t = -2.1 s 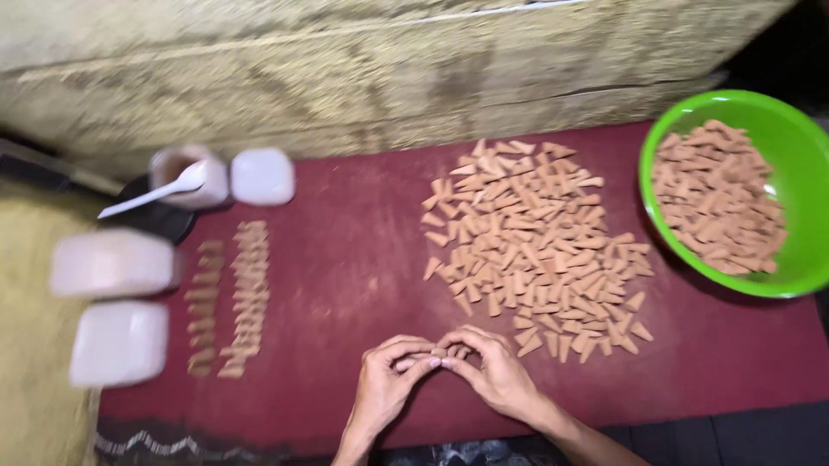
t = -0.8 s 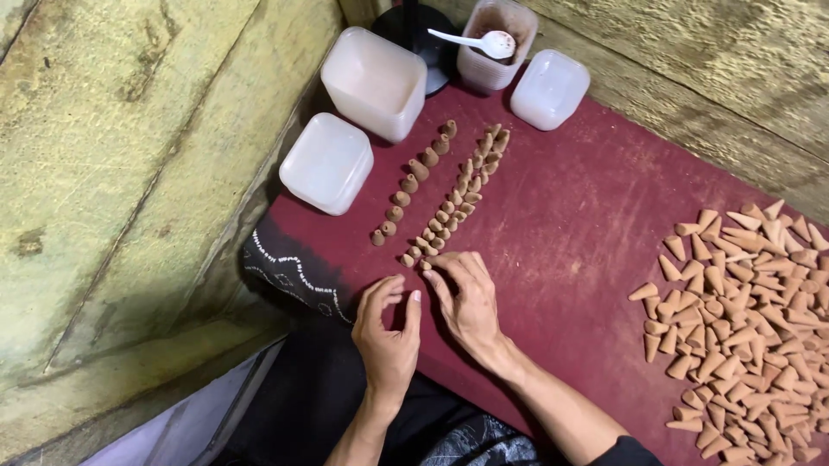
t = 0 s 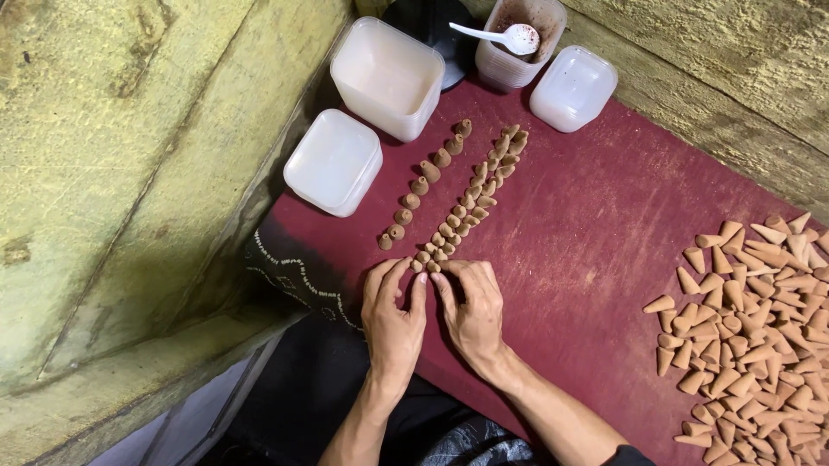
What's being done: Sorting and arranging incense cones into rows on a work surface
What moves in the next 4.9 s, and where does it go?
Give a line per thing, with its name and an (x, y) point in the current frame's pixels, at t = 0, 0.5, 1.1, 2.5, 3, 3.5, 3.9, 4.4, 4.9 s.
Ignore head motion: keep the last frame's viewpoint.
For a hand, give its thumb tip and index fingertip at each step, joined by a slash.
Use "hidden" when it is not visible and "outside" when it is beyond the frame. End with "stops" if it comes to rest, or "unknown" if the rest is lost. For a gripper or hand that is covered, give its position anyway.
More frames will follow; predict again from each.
small tan incense cone: hidden hidden hidden hidden hidden (783, 283) (772, 327) (636, 363) (484, 332)
left hand: (420, 277)/(409, 257) (421, 278)/(407, 257) (514, 316)/(509, 315) (748, 278)/(739, 272) (782, 274)/(783, 262) (788, 292)/(801, 279) (801, 346)/(801, 328) (661, 381)/(655, 367) (483, 338)/(476, 334)
right hand: (433, 276)/(440, 266) (434, 277)/(447, 264) (533, 310)/(546, 302) (771, 276)/(777, 265) (782, 274)/(792, 266) (794, 291)/(799, 288) (784, 340)/(791, 324) (646, 372)/(639, 357) (495, 341)/(490, 328)

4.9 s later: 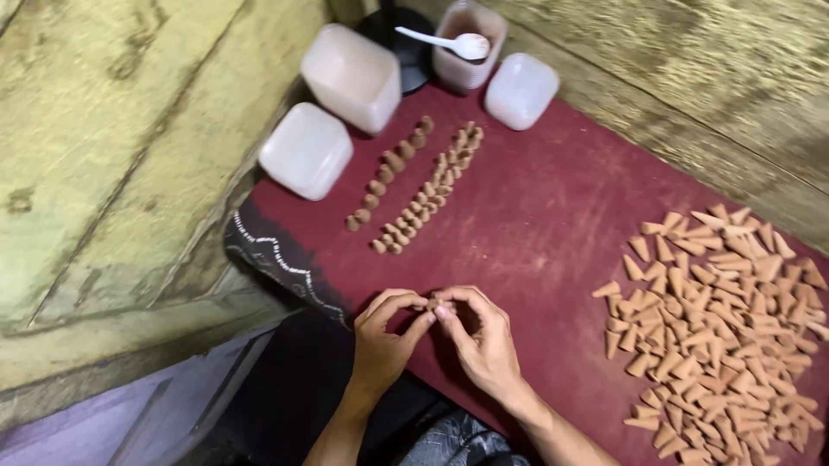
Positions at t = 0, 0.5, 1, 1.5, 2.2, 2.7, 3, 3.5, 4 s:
small tan incense cone: (434, 304) (382, 259) (386, 255) stops
left hand: (432, 308)/(425, 304) (368, 257)/(362, 239) (374, 255)/(369, 244) (375, 255)/(370, 242) (463, 287)/(460, 287) (695, 372)/(693, 356) (817, 371)/(809, 355) (806, 335)/(809, 325) outside
right hand: (440, 309)/(437, 298) (383, 263)/(381, 254) (386, 258)/(385, 250) (388, 259)/(394, 260) (522, 302)/(528, 305) (721, 389)/(729, 390) (828, 372)/outside (739, 328)/(745, 314) (802, 354)/(821, 345)

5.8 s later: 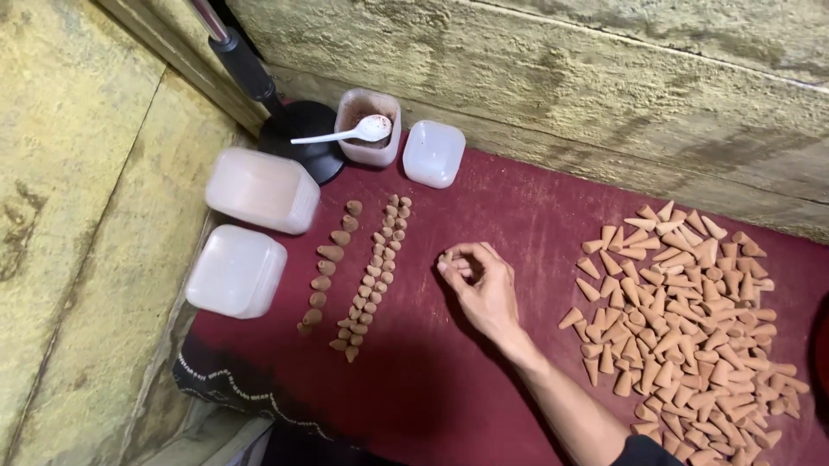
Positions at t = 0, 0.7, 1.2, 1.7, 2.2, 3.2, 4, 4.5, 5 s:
small tan incense cone: (444, 260) (418, 205) (417, 210) (415, 204) stops
small tan incense cone: hidden hidden hidden hidden hidden hidden (760, 317) (611, 328) (470, 269)
right hand: (443, 265)/(448, 254) (417, 212)/(419, 199) (434, 207)/(422, 199) (480, 245)/(467, 225) (635, 352)/(638, 328) (747, 314)/(751, 305) (774, 332)/(783, 319) (623, 338)/(625, 328) (475, 281)/(473, 264)

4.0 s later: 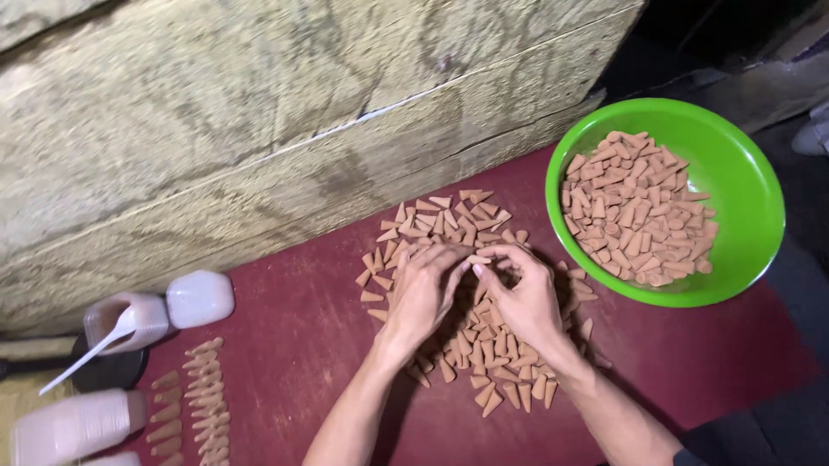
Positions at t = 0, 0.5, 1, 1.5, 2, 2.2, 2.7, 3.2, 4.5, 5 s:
small tan incense cone: (478, 259) (368, 351) (254, 377) (218, 360) stops
small tan incense cone: hidden hidden hidden hidden hidden hidden hidden hidden (417, 257) (412, 276)
left hand: (469, 272)/(474, 260) (347, 372)/(349, 361) (240, 420)/(223, 397) (236, 384)/(206, 370) (230, 387)/(205, 368) (233, 389)/(205, 368) (242, 389)/(210, 370) (343, 348)/(336, 330) (416, 278)/(414, 269) (410, 292)/(410, 278)
right hand: (476, 271)/(479, 256) (361, 362)/(361, 352) (242, 394)/(229, 384) (200, 370)/(189, 365) (201, 363)/(193, 360) (198, 365)/(190, 361) (207, 363)/(196, 362) (348, 341)/(341, 332) (427, 262)/(425, 253) (428, 286)/(421, 271)

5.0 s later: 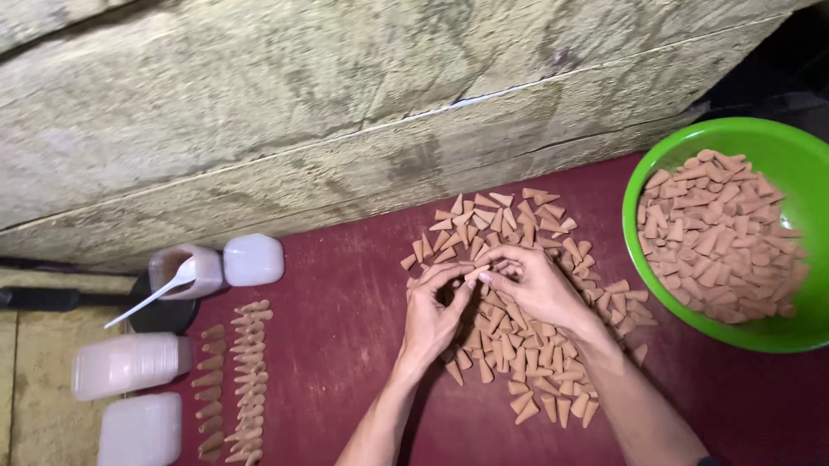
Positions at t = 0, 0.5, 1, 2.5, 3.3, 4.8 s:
small tan incense cone: (475, 273) (401, 323) (312, 354) (262, 333) stops
left hand: (469, 289)/(471, 274) (392, 339)/(387, 324) (295, 373)/(290, 367) (275, 365)/(254, 342) (312, 360)/(305, 346) (477, 282)/(481, 272)
right hand: (487, 285)/(481, 269) (399, 336)/(394, 313) (314, 359)/(311, 343) (254, 338)/(249, 334) (313, 349)/(304, 342) (498, 263)/(500, 254)

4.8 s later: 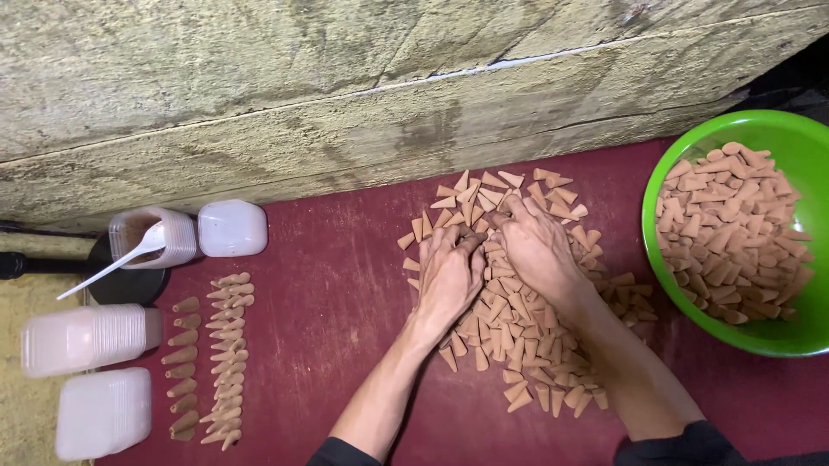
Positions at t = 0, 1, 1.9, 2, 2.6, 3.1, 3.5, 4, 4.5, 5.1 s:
small tan incense cone: hidden (473, 246) (270, 331) (253, 333) (234, 322) (233, 319) (239, 317) stops
left hand: (476, 259)/(480, 249) (468, 264)/(467, 245) (274, 347)/(261, 334) (264, 350)/(244, 335) (258, 359)/(225, 330) (270, 368)/(230, 330) (275, 363)/(239, 327) (288, 364)/(244, 334) (332, 353)/(302, 320) (418, 312)/(413, 282)
right hand: (499, 239)/(500, 230) (487, 246)/(479, 240) (279, 334)/(267, 324) (260, 336)/(249, 327) (243, 324)/(234, 316) (241, 322)/(231, 316) (250, 320)/(242, 309) (261, 323)/(251, 315) (318, 330)/(307, 322) (452, 305)/(447, 295)

